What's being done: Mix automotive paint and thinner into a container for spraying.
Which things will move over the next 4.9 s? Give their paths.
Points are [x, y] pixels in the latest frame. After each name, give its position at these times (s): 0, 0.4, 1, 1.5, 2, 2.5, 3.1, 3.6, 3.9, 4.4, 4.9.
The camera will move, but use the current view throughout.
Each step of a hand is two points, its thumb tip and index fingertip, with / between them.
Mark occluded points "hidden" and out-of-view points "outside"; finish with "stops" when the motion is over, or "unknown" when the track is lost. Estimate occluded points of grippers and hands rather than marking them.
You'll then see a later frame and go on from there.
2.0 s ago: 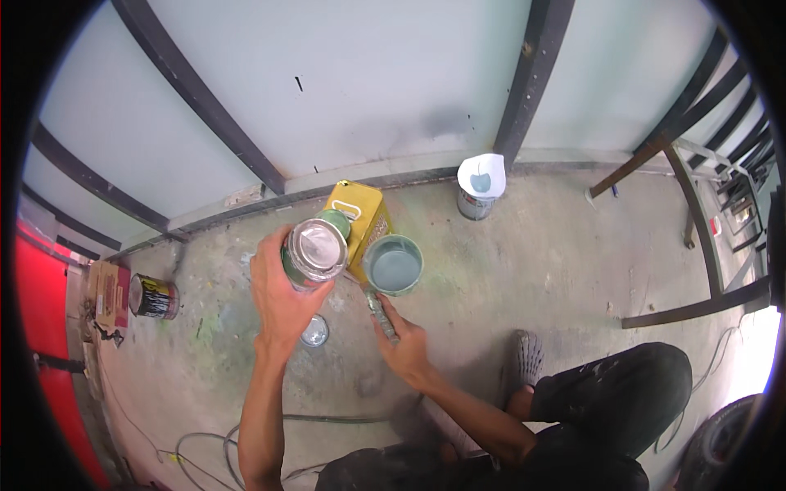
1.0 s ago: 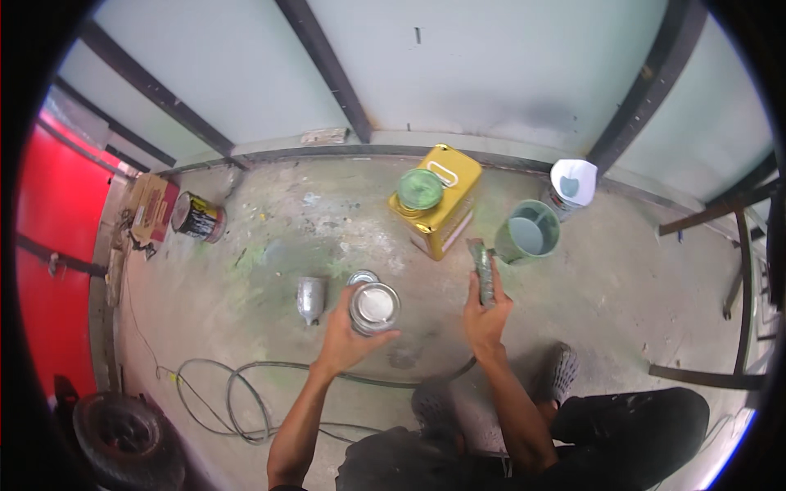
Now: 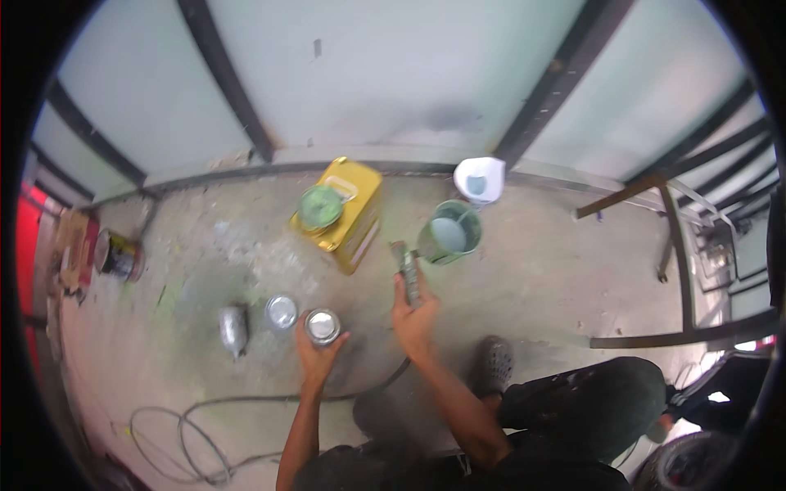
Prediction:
small open tin with green label: [322, 327] [319, 328] [304, 326] [312, 327] [305, 313] [307, 274] [347, 207] [357, 206] [361, 206] [303, 258] [310, 320]
spray gun with green cup: [434, 245] [437, 246] [433, 246] [432, 250] [419, 251] [405, 253] [385, 257] [384, 256] [388, 253] [419, 249] [436, 251]
left hand: [344, 331]/[311, 309] [342, 336]/[314, 308] [328, 326]/[289, 300] [333, 325]/[293, 297] [340, 312]/[284, 283] [336, 275]/[283, 232] [329, 216]/[353, 170] [321, 206]/[374, 174] [330, 209]/[371, 166] [338, 283]/[300, 226] [337, 327]/[306, 305]
right hand: [398, 276]/[412, 253] [403, 273]/[414, 255] [399, 275]/[411, 256] [401, 279]/[413, 259] [390, 284]/[401, 261] [377, 291]/[388, 264] [363, 301]/[374, 270] [359, 303]/[373, 264] [363, 297]/[375, 264] [386, 279]/[400, 257] [409, 269]/[415, 262]

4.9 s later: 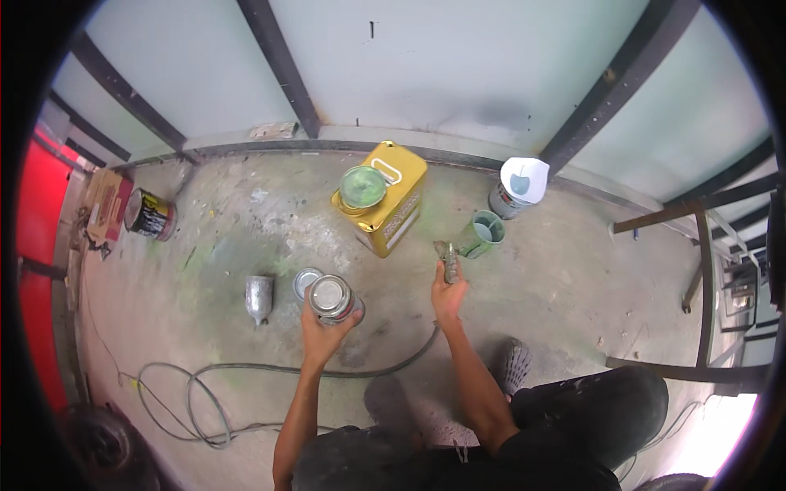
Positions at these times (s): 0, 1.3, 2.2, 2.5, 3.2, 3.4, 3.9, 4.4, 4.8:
small open tin with green label: [333, 300] [341, 317] [338, 326] [340, 329] [335, 332] [336, 332] [329, 315] [303, 321] [313, 326]
spray gun with green cup: [467, 245] [465, 250] [465, 243] [469, 227] [465, 216] stops
left hand: [359, 310]/[331, 284] [369, 326]/[334, 293] [366, 335]/[329, 302] [365, 338]/[331, 304] [360, 341]/[328, 307] [361, 342]/[330, 311] [353, 321]/[315, 295] [339, 330]/[286, 297] [344, 336]/[300, 300]
right hand: [437, 260]/[444, 253] [440, 263]/[444, 265] [441, 265]/[448, 264] [446, 247]/[452, 245] [440, 235]/[450, 233] [438, 233]/[451, 232] [390, 284]/[399, 251] [296, 348]/[297, 288] [304, 352]/[303, 296]

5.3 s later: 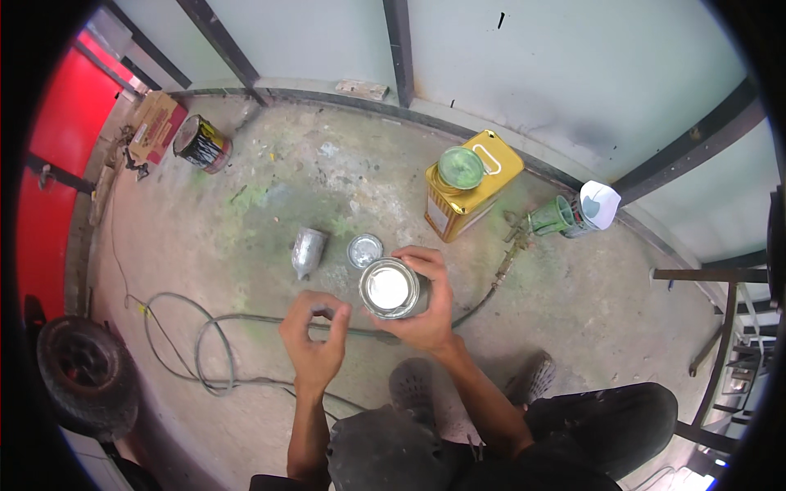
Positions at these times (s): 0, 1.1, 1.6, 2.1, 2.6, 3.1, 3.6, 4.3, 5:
small open tin with green label: [392, 288] [399, 285] [405, 285] [406, 289] [414, 284] [427, 275] [434, 282] [423, 285] [418, 286]
silver metal spray cup: [308, 252] [308, 252] [308, 252] [308, 252] [308, 252] [308, 252] [308, 252] [294, 239] [392, 303]
left hand: [346, 308]/[340, 298] [397, 318]/[395, 312] [393, 324]/[385, 320] [398, 326]/[398, 318] [408, 321]/[406, 311] [399, 380]/[394, 383] [397, 373]/[389, 364] [301, 249]/[280, 229] [396, 324]/[381, 276]
right hand: [367, 307]/[407, 255] [378, 296]/[418, 261] [375, 294]/[431, 258] [375, 297]/[435, 264] [381, 289]/[435, 266] [404, 284]/[436, 257] [413, 289]/[442, 259] [407, 290]/[427, 262] [402, 297]/[419, 265]

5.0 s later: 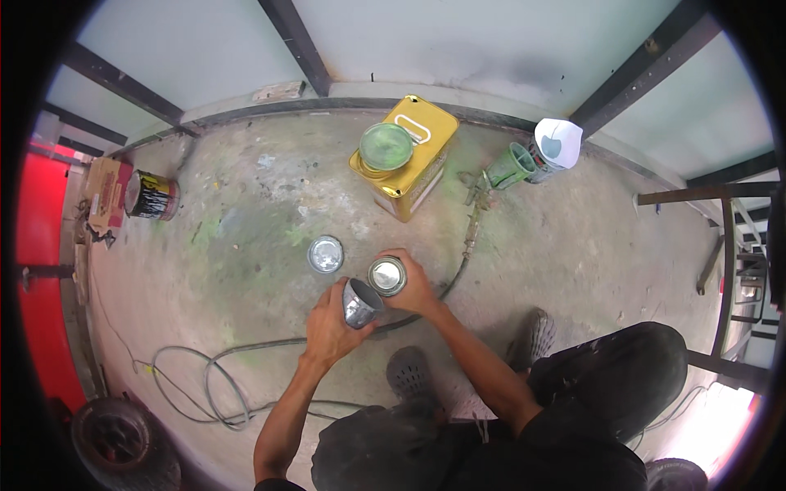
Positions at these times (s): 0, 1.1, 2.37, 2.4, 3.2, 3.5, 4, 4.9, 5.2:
silver metal spray cup: [359, 304] [365, 295] [372, 299] [371, 299] [367, 299] [361, 298] [348, 304] [311, 319] [345, 336]
left hand: [373, 320]/[344, 277] [372, 322]/[346, 277] [371, 323]/[347, 281] [370, 323]/[347, 280] [366, 320]/[346, 279] [369, 322]/[344, 283] [365, 316]/[351, 300] [330, 321]/[310, 309] [369, 342]/[341, 321]

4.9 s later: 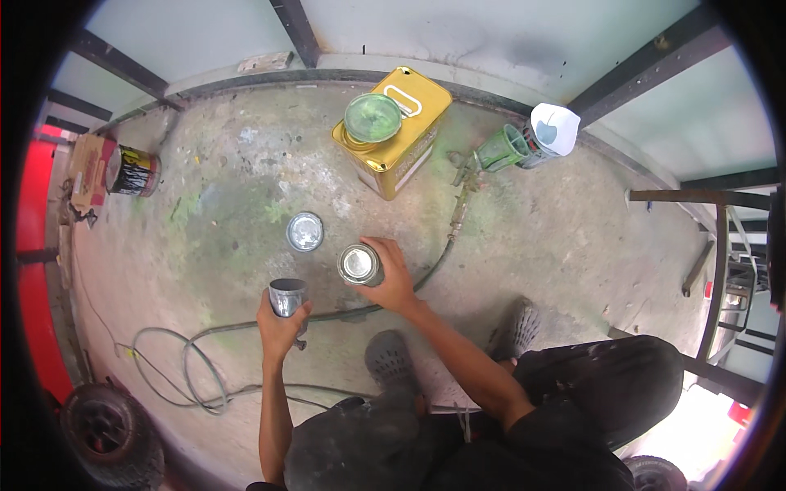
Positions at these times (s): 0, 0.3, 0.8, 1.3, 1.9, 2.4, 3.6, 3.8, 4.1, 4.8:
small open tin with green label: [360, 264] [363, 261] [360, 270] [353, 275] [352, 279] [350, 282] [358, 273] [365, 270] [370, 266] [371, 268]
silver metal spray cup: [287, 300] [327, 317] [336, 304] [329, 309] [330, 308] [321, 312] [322, 299] [314, 308] [322, 308] [302, 268]
left hand: [308, 301]/[288, 289] [348, 325]/[319, 302] [351, 314]/[314, 279] [344, 321]/[310, 281] [346, 317]/[317, 281] [346, 319]/[323, 295] [341, 309]/[327, 287] [333, 309]/[313, 295] [342, 308]/[313, 298] [325, 274]/[318, 266]
right hand: [349, 282]/[362, 236] [344, 274]/[365, 232] [345, 278]/[360, 240] [343, 288]/[346, 252] [336, 290]/[346, 256] [334, 295]/[346, 257] [341, 291]/[351, 253] [345, 285]/[356, 248] [349, 281]/[361, 242] [350, 282]/[361, 243]

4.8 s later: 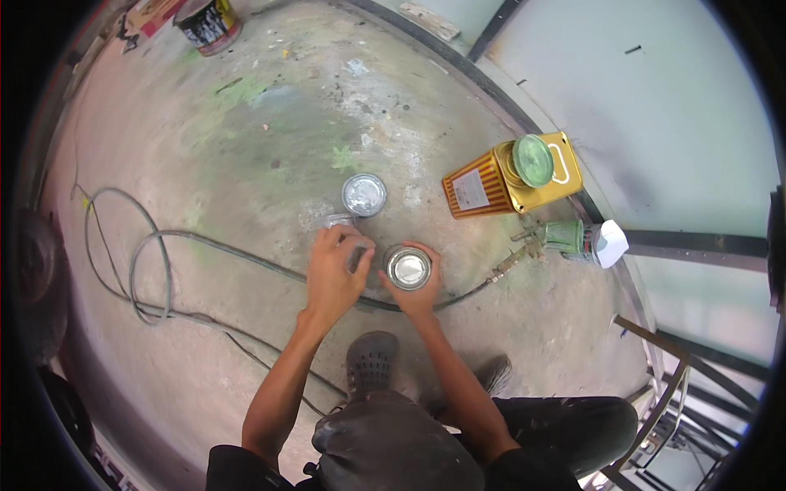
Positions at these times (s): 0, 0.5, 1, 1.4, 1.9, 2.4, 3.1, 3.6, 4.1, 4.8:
small open tin with green label: [408, 268] [401, 267] [398, 265] [394, 263] [389, 263] [406, 264] [483, 242] [482, 241] [595, 225] [582, 206]
spray gun with green cup: [548, 237] [548, 237] [548, 237] [548, 237] [548, 237] [548, 237] [528, 221] [534, 226] [537, 226] [536, 219]
left hand: [370, 252]/[366, 240] [379, 256]/[376, 254] [377, 254]/[375, 250] [376, 254]/[372, 254] [350, 263]/[356, 243] [386, 300]/[411, 248] [478, 297]/[485, 235] [479, 296]/[495, 232] [578, 259]/[606, 211] [562, 212]/[603, 193]
right hand: [378, 269]/[413, 241] [372, 270]/[406, 240] [368, 269]/[404, 239] [367, 268]/[402, 239] [368, 265]/[405, 237] [402, 298]/[418, 233] [534, 223]/[546, 238] [537, 215]/[555, 225] [543, 221]/[571, 232] [547, 218]/[578, 231]

